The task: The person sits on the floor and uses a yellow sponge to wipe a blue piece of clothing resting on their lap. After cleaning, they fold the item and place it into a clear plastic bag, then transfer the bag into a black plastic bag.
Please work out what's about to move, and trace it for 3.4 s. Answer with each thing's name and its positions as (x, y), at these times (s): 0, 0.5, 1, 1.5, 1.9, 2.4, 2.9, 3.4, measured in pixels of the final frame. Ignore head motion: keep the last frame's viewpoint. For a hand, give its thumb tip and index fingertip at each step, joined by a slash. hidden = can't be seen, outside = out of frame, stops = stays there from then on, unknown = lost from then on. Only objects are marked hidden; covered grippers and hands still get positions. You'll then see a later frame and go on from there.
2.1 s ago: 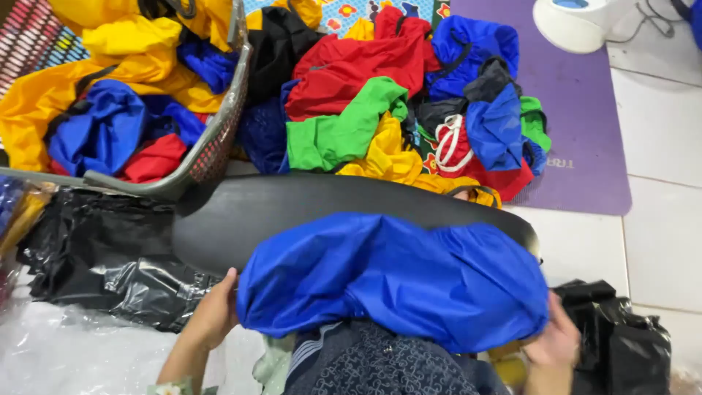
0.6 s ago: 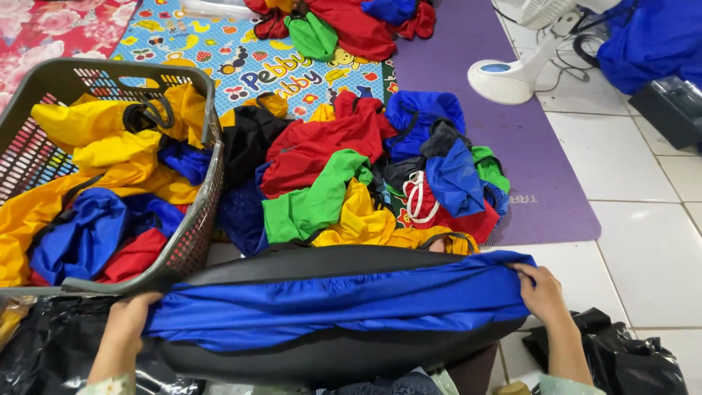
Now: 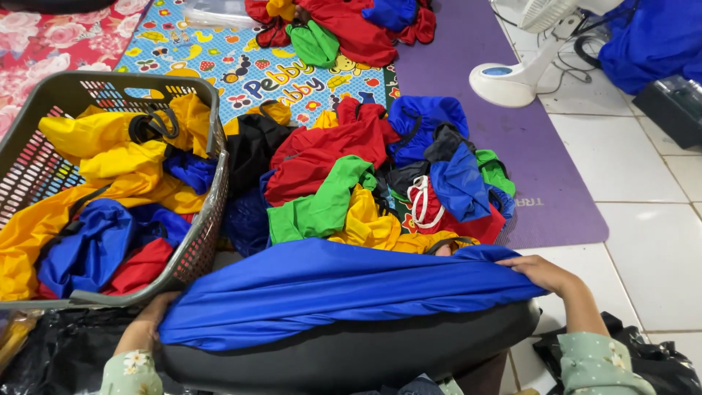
blue fabric cover: (346, 290) (354, 301) (327, 342) (331, 363) (346, 359) (347, 344) (349, 325) (353, 326)
black padded seat: (351, 342) (353, 355) (369, 299) stops
right hand: (514, 266)/(494, 263) (536, 284)/(522, 276) (528, 339)/(522, 332) (550, 359)/(544, 357) (552, 329)/(556, 330) (544, 291)/(536, 288) (524, 267)/(521, 282) (518, 260)/(501, 255)

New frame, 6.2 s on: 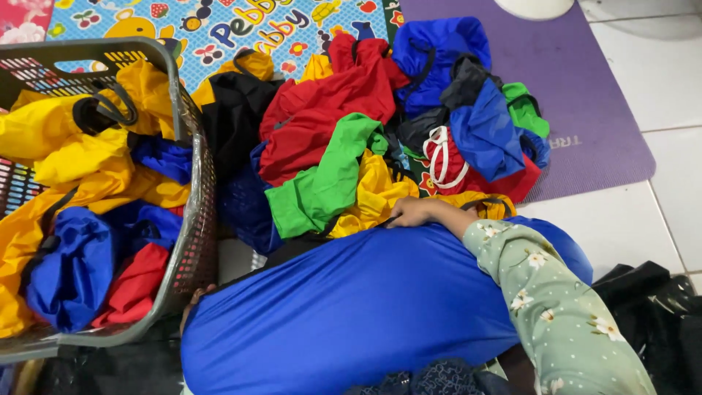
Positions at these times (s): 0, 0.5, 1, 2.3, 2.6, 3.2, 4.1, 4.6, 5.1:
blue fabric cover: (373, 307) (373, 303) (385, 299) (406, 300) (412, 291) (391, 295) (392, 313) (381, 296) (379, 298)
dull yellow sponge: hidden hidden hidden (680, 323) (432, 358) (425, 331) (484, 231) (458, 215) (463, 213)
right hand: (385, 225)/(395, 230) (395, 227)/(391, 226) (410, 247)/(415, 216) (626, 301)/(648, 311) (412, 347)/(412, 331) (409, 322)/(414, 310) (473, 241)/(459, 221) (470, 222)/(445, 216) (465, 225)/(454, 210)

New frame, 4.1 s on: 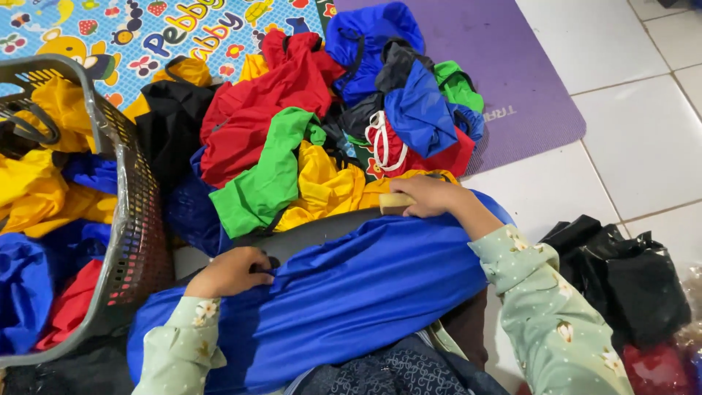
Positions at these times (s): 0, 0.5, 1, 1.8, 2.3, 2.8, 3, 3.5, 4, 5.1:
blue fabric cover: (335, 294) (335, 282) (333, 283) (333, 287) (330, 284) (328, 283) (332, 285) (326, 283) (328, 288) (329, 289)
dull yellow sponge: (395, 202) (389, 194) (397, 189) (398, 220) (354, 281) (349, 295) (400, 254) (351, 302) (365, 254) (415, 195)
left hand: (272, 274)/(268, 276) (272, 228)/(271, 226) (275, 232)/(279, 224) (314, 233)/(307, 235) (305, 227)/(300, 233) (302, 223)/(304, 210) (300, 226)/(304, 214) (317, 234)/(316, 233) (313, 253)/(313, 253) (312, 259)/(305, 263)
right hand: (406, 215)/(393, 198) (410, 199)/(389, 196) (407, 203)/(396, 190) (396, 231)/(396, 214) (356, 292)/(350, 271) (338, 312)/(340, 279) (394, 259)/(397, 235) (354, 313)/(344, 288) (357, 266)/(363, 238) (402, 203)/(422, 178)

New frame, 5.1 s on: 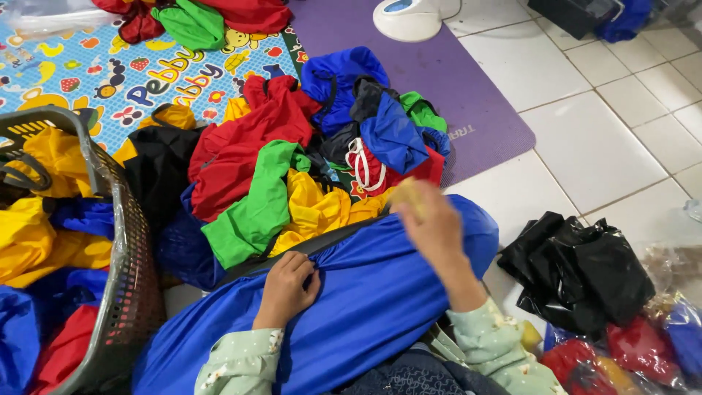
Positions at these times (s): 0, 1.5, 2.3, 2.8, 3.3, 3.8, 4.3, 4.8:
blue fabric cover: (335, 302) (336, 285) (333, 282) (339, 282) (339, 282) (339, 282) (332, 283) (322, 292)
dull yellow sponge: (407, 199) (396, 298) (565, 248) (504, 316) (510, 336) (485, 327) stops
bright yellow sponge: (530, 336) (530, 336) (530, 336) (530, 336) (523, 338) (516, 339) (425, 311) (399, 301)
left hand: (317, 270)/(311, 275) (357, 303)/(344, 299) (379, 345)/(380, 315) (400, 343)/(403, 318) (399, 342)/(397, 321) (382, 322)/(373, 304) (372, 306)/(371, 311) (372, 303)/(369, 304)
right hand: (397, 207)/(412, 182) (399, 301)/(386, 278) (557, 260)/(572, 254) (504, 318)/(511, 315) (490, 322)/(522, 322) (496, 342)/(512, 330) (402, 345)/(407, 330) (386, 337)/(388, 318)

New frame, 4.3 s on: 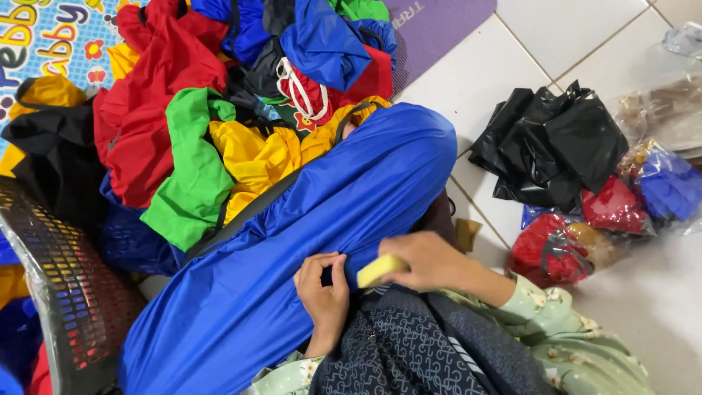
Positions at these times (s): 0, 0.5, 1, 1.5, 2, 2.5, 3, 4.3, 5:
blue fabric cover: (294, 244) (287, 255) (283, 259) (285, 268) (308, 252) (300, 249) (305, 250) (310, 247) (302, 257)
bright yellow sponge: (380, 270) (341, 279) (266, 260) (329, 208) (247, 291) (232, 349) hidden outside outside
left hand: (341, 256)/(341, 262) (340, 253)/(337, 256) (285, 301)/(267, 301) (314, 298)/(297, 287) (294, 252)/(293, 252) (337, 260)/(331, 251) (153, 342)/(156, 331) outside outside
right hand: (381, 282)/(384, 265) (362, 282)/(358, 266) (342, 254)/(355, 218) (392, 173)/(413, 161) (349, 235)/(347, 217) (343, 231)/(344, 219) (342, 229)/(344, 223) stops

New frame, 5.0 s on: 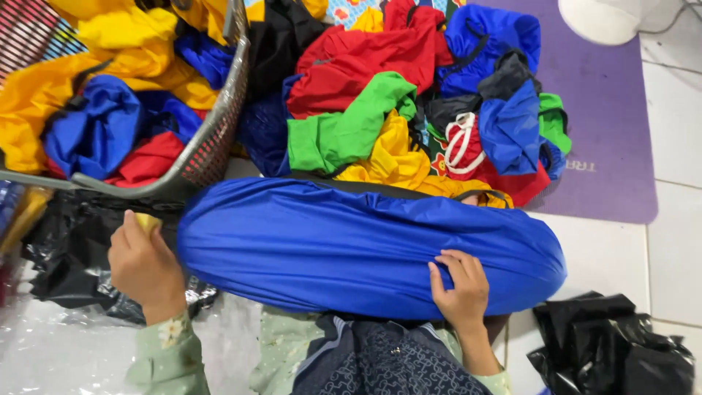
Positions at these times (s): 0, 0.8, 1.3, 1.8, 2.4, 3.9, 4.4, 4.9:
bright yellow sponge: (146, 224) (287, 216) (171, 202) (270, 197) (352, 246) (354, 274) (352, 270) (340, 283)
left hand: (155, 226)/(127, 213) (296, 232)/(290, 216) (179, 205)/(151, 192) (266, 210)/(265, 197) (340, 256)/(350, 247) (230, 214)/(224, 204) (177, 220)/(205, 213) (213, 181)/(219, 184)
right hand: (433, 262)/(437, 259) (432, 261)/(436, 258) (432, 260)/(435, 258) (435, 261)/(437, 259) (426, 254)/(426, 237) (354, 270)/(357, 251) (354, 264)/(358, 255) (347, 275)/(354, 270)

